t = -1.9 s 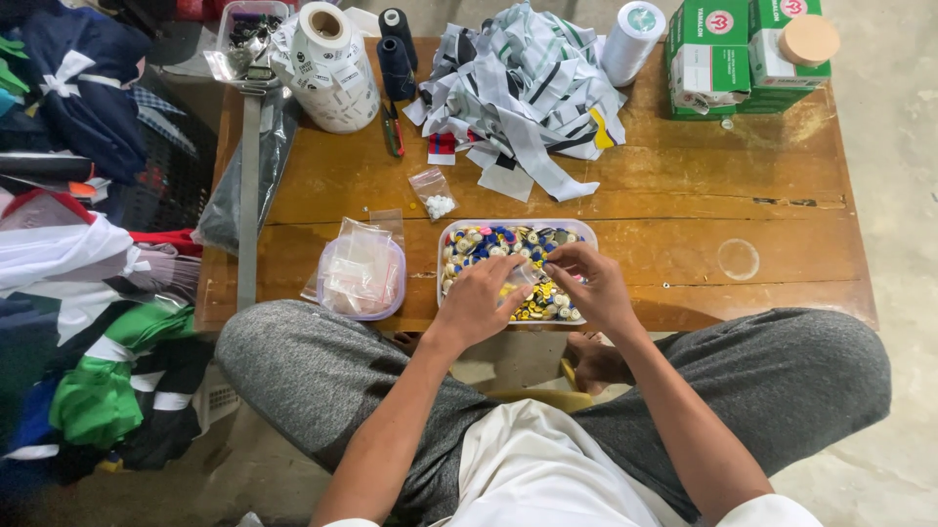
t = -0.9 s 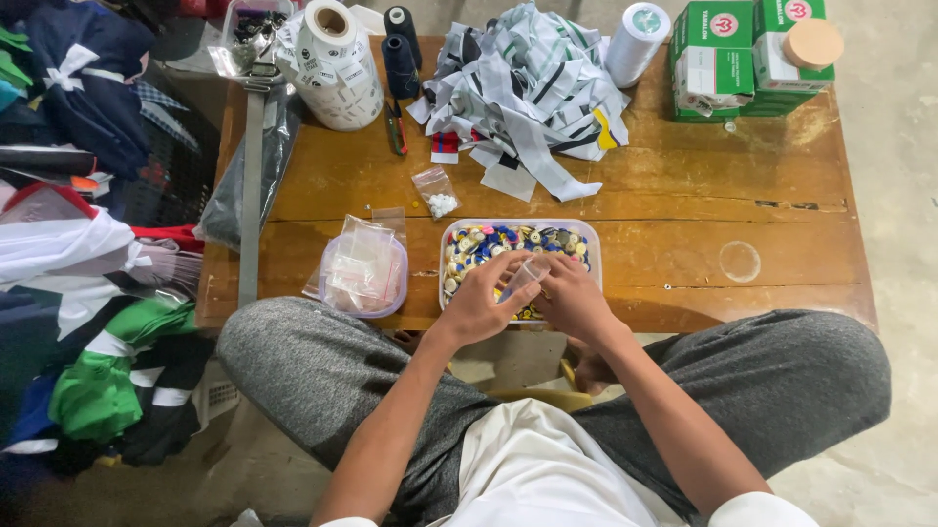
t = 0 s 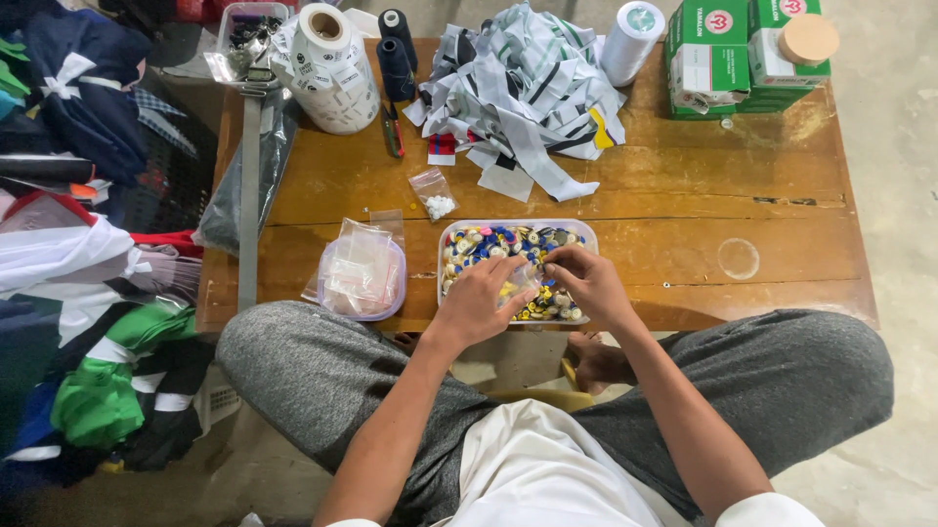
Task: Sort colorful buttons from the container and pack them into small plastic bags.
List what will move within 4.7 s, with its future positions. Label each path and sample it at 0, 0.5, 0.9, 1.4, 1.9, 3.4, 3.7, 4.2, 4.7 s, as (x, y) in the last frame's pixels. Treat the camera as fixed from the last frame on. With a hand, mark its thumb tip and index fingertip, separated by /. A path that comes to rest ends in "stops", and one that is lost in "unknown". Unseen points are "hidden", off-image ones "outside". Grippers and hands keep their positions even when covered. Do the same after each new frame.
small clear zip bag with yellow buttons: (519, 280) (520, 280) (520, 283) (521, 285) (523, 284) (511, 267) (506, 267) (505, 265) (511, 272)
left hand: (533, 293)/(528, 262) (532, 295)/(530, 261) (533, 295)/(530, 262) (532, 296)/(530, 263) (531, 296)/(530, 265) (529, 277)/(520, 250) (527, 275)/(515, 244) (526, 273)/(514, 243) (530, 284)/(518, 251)
right hand: (547, 268)/(545, 256) (560, 256)/(551, 246) (543, 279)/(539, 263) (544, 277)/(540, 267) (540, 277)/(537, 267) (531, 285)/(517, 256) (520, 287)/(524, 280) (547, 264)/(535, 251) (544, 274)/(534, 260)

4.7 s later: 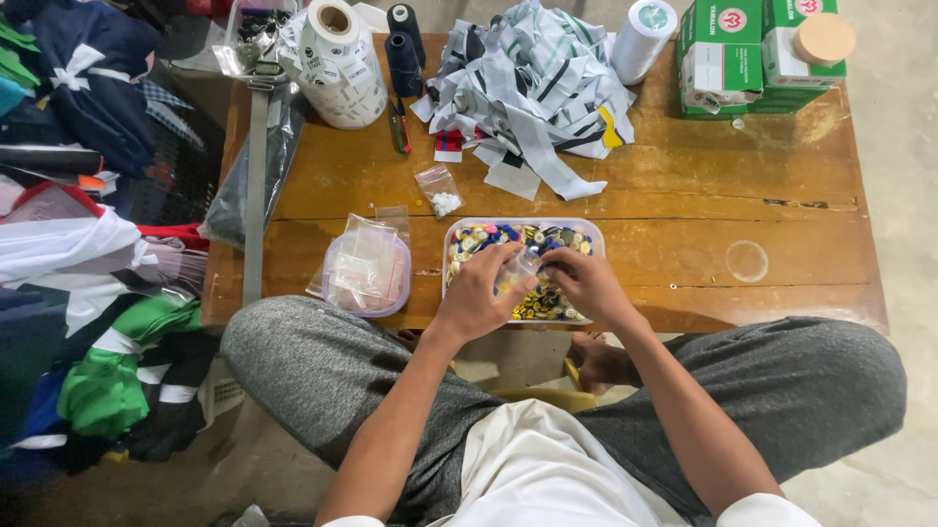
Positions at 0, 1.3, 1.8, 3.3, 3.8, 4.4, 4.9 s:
right hand: (550, 272)/(541, 258) (551, 272)/(532, 262) (546, 269)/(549, 253) (552, 261)/(547, 242) (545, 278)/(537, 263) (537, 274)/(537, 263) (552, 248)/(547, 241)

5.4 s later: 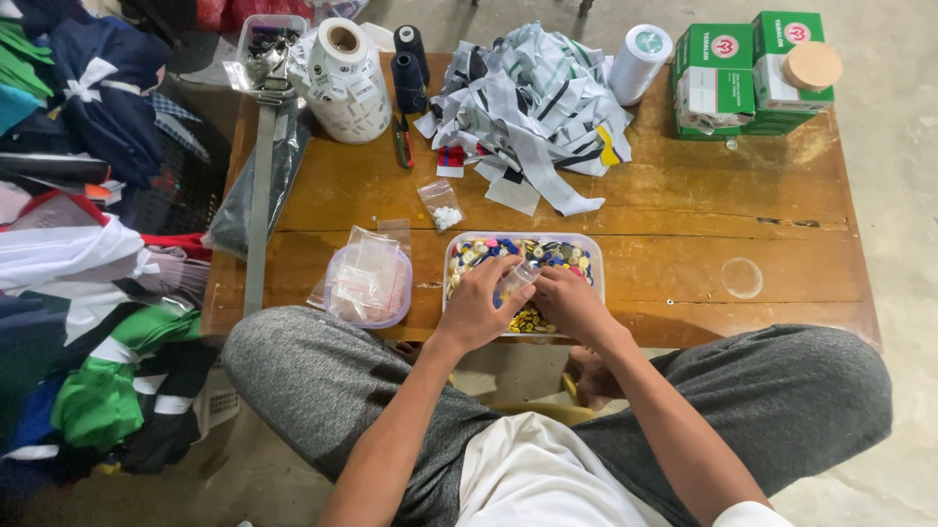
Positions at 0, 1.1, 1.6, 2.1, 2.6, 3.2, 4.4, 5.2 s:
right hand: (532, 296)/(530, 291) (547, 289)/(541, 277) (552, 283)/(543, 266) (542, 283)/(532, 274) (545, 287)/(533, 275) (547, 295)/(540, 288) (555, 276)/(544, 264) (553, 282)/(542, 268)

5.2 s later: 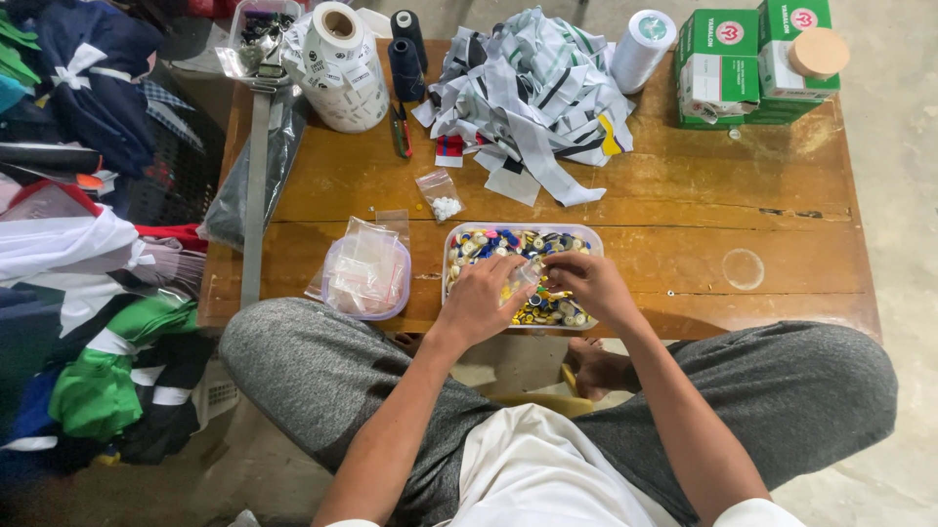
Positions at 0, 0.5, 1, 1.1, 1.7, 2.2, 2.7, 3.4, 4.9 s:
right hand: (554, 273)/(543, 260) (554, 267)/(545, 253) (536, 296)/(535, 287) (536, 294)/(534, 285) (548, 276)/(540, 266) (536, 278)/(534, 267) (543, 279)/(533, 265) (545, 273)/(538, 258) (563, 267)/(548, 258)

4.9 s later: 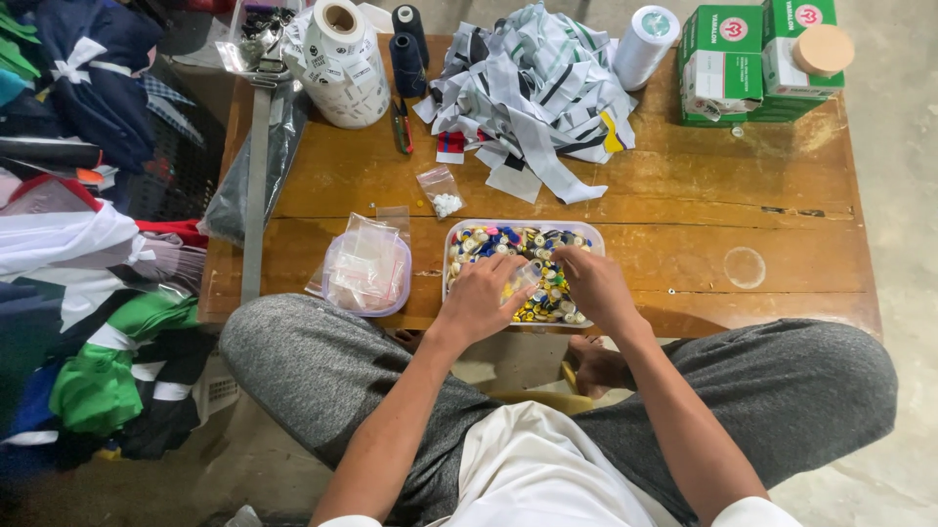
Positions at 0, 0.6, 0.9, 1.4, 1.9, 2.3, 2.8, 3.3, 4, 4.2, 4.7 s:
right hand: (564, 265)/(550, 256) (540, 271)/(539, 261) (551, 259)/(542, 248) (537, 279)/(536, 275) (549, 262)/(544, 253) (536, 271)/(536, 262) (535, 285)/(532, 268) (544, 278)/(540, 274) (546, 272)/(546, 258) (547, 272)/(546, 260) (553, 258)/(548, 254)

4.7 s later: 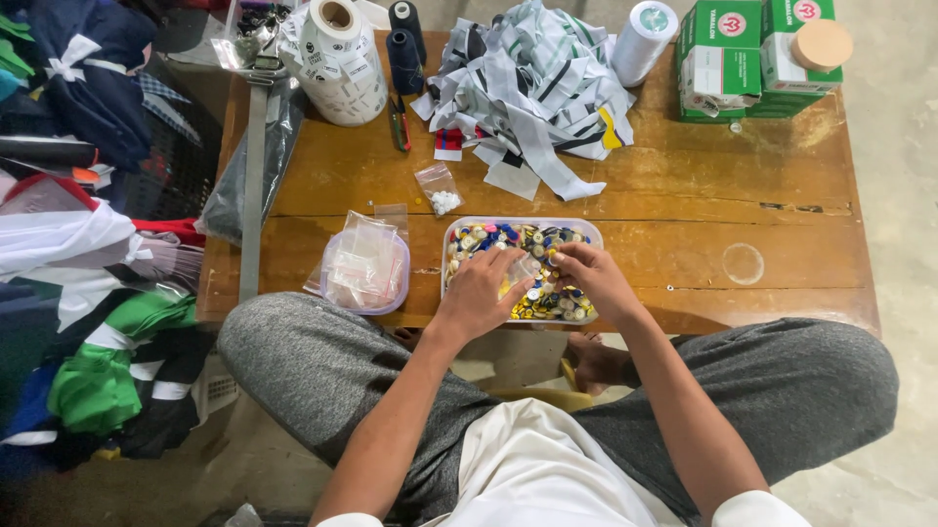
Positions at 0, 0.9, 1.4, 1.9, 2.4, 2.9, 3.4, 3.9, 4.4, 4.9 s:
right hand: (554, 256)/(548, 253) (546, 267)/(547, 239) (537, 269)/(541, 260) (548, 257)/(542, 256) (556, 264)/(547, 252) (561, 261)/(551, 249) (542, 291)/(545, 280) (543, 284)/(544, 276) (536, 272)/(534, 262) (556, 278)/(555, 264)

